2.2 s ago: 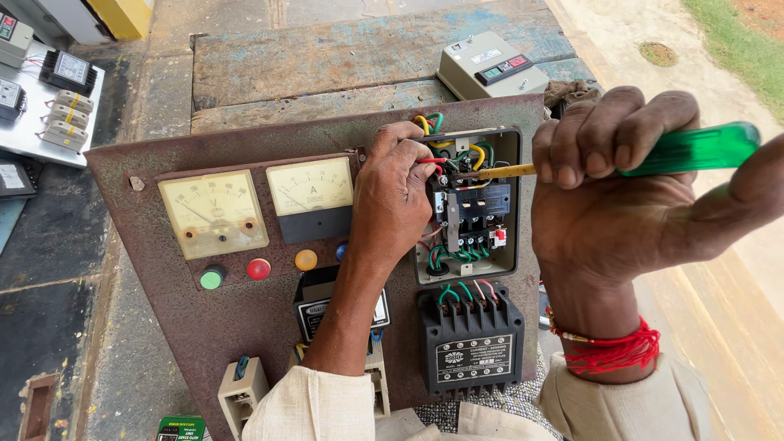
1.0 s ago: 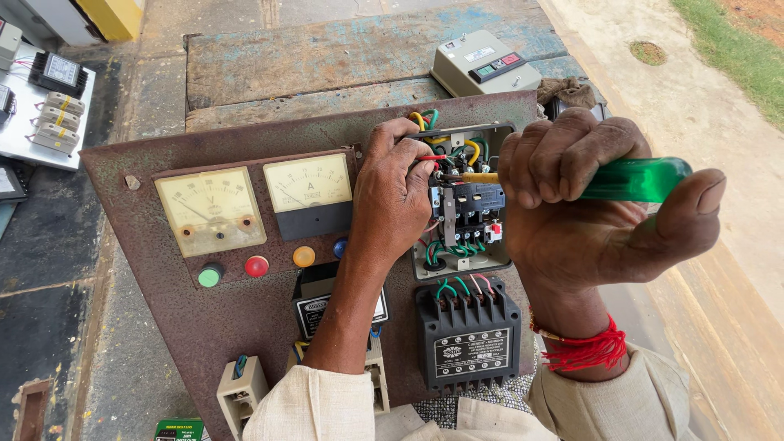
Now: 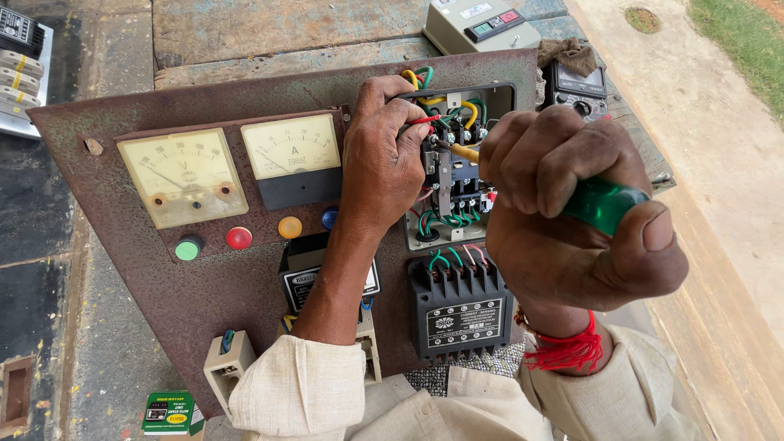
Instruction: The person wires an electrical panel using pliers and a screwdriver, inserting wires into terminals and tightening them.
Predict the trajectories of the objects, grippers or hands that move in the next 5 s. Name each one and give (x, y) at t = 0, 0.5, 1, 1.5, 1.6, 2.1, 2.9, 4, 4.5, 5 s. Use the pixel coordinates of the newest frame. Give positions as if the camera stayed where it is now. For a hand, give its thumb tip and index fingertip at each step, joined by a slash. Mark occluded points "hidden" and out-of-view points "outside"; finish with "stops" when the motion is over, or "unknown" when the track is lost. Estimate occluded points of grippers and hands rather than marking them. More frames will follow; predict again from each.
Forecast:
green-handled screwdriver: (557, 190) (577, 182) (578, 176) (544, 199) (509, 212) (517, 195) (499, 198) (588, 109) hidden hidden
red wire: (425, 120) (425, 118) (423, 116) (423, 118) (419, 119) (414, 119) (414, 113) (410, 114) (417, 119) (421, 115)
right hand: (664, 220)/(544, 213) (733, 191)/(563, 209) (741, 189)/(568, 201) (638, 219)/(544, 237) (584, 226)/(528, 249) (590, 166)/(539, 219) (521, 226)/(535, 200) (614, 131)/(610, 131) (546, 139)/(545, 136) (431, 160)/(449, 127)

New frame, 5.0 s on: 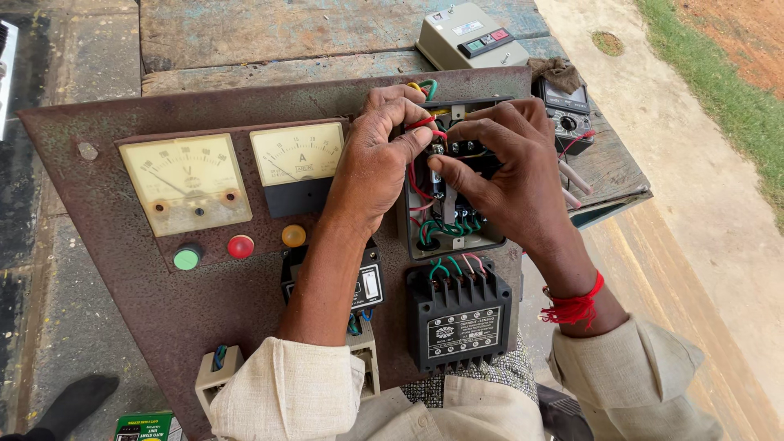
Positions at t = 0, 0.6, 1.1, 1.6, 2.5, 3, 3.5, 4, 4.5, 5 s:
right hand: (435, 165)/(452, 134) (442, 154)/(448, 134) (439, 151)/(443, 148) (431, 145)/(449, 130) (444, 147)/(457, 130) (457, 155)/(456, 132) (489, 125)/(486, 146) (475, 158)/(491, 144) (465, 153)/(474, 151) (510, 156)/(522, 151)

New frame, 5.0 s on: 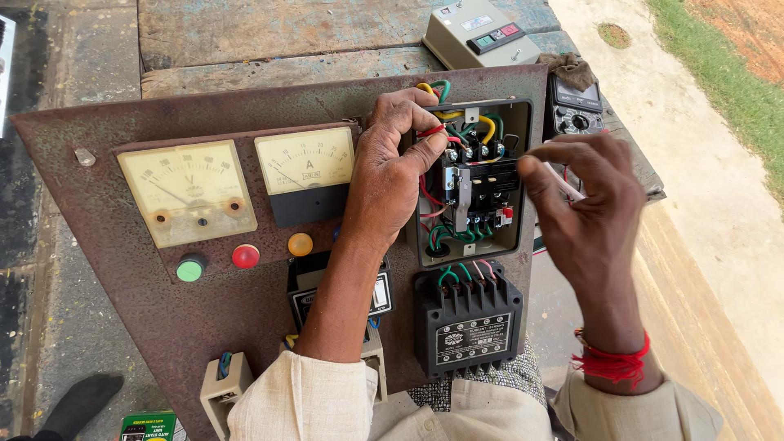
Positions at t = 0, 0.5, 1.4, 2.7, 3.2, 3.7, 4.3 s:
red wire: (432, 131) (452, 129) (456, 143) (460, 139) (461, 138) (460, 135) (449, 144)
left hand: (444, 139)/(436, 138) (444, 122)/(451, 119) (452, 132)/(456, 131) (463, 136)/(448, 147) (463, 140)/(448, 153) (464, 133)/(446, 153) (455, 125)/(448, 138)
right hand: (525, 162)/(536, 156) (461, 146)/(465, 134) (466, 145)/(475, 133) (464, 142)/(473, 136) (463, 141)/(476, 138) (461, 146)/(474, 136) (463, 149)/(470, 133)

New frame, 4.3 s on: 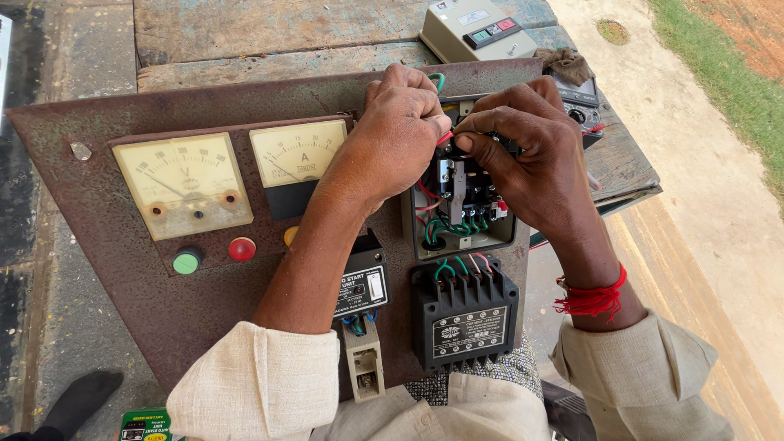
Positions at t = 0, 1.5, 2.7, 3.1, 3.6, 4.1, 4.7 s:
pink-handled pliers: (592, 181) (592, 181) (592, 181) (592, 181) (592, 181) (553, 156) (590, 151)
red wire: (443, 138) (450, 130) (450, 130) (450, 129) (452, 123) (454, 129) (457, 130)
right hand: (457, 143)/(464, 128) (459, 141)/(463, 124) (477, 135)/(471, 114) (451, 138)/(459, 124) (557, 120)/(565, 120) (539, 183)/(564, 187) (572, 227)/(549, 181)

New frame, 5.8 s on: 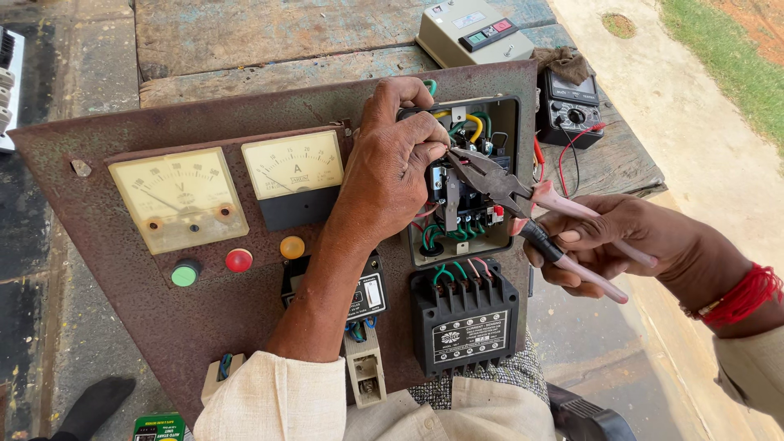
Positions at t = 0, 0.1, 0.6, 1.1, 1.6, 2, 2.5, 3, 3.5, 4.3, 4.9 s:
pink-handled pliers: (527, 202) (526, 202) (532, 182) (525, 182) (532, 198) (543, 184) (529, 178) (535, 195) (540, 171) (525, 183) (595, 169)
left hand: (445, 150)/(441, 149) (449, 149)/(449, 143) (450, 146)/(451, 142) (444, 144)/(447, 134) (442, 144)/(440, 142) (440, 144)/(437, 141) (442, 141)/(441, 137) (444, 144)/(440, 144) (445, 143)/(441, 142) (441, 149)/(441, 143) (443, 161)/(444, 150)
right hand: (555, 241)/(531, 236) (567, 236)/(531, 242) (567, 228)/(563, 152) (569, 222)/(566, 158) (553, 228)/(530, 221) (578, 234)/(570, 180) (574, 219)/(570, 149) (562, 224)/(541, 220) (576, 220)/(579, 152) (560, 223)/(551, 195) (593, 185)/(589, 198)

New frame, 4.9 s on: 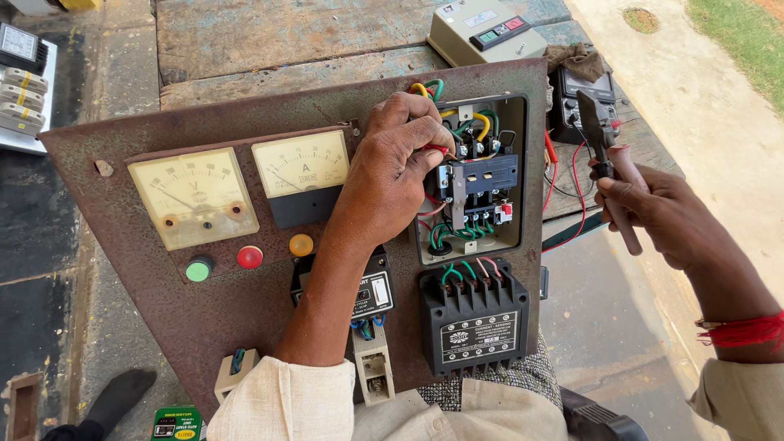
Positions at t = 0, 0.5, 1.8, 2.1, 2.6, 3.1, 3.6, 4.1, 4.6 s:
pink-handled pliers: (606, 165) (556, 168) (566, 170) (566, 170) (566, 170) (566, 170) (566, 170) (566, 170) (607, 123)
red wire: (440, 149) (441, 153) (444, 150) (444, 147) (437, 146) (440, 152) (438, 138) (439, 135) (430, 134)
left hand: (446, 161)/(447, 149) (433, 155)/(445, 152) (438, 141)/(437, 138) (436, 139)/(438, 135) (445, 159)/(439, 147) (437, 158)/(442, 143) (440, 144)/(445, 126) (435, 140)/(441, 126) (426, 142)/(435, 127)
right hand: (605, 182)/(601, 195) (543, 186)/(566, 158) (454, 158)/(457, 150) (450, 161)/(455, 151) (449, 162)/(456, 152) (459, 159)/(453, 159) (620, 147)/(607, 140) (540, 145)/(547, 136) (543, 153)/(551, 139)

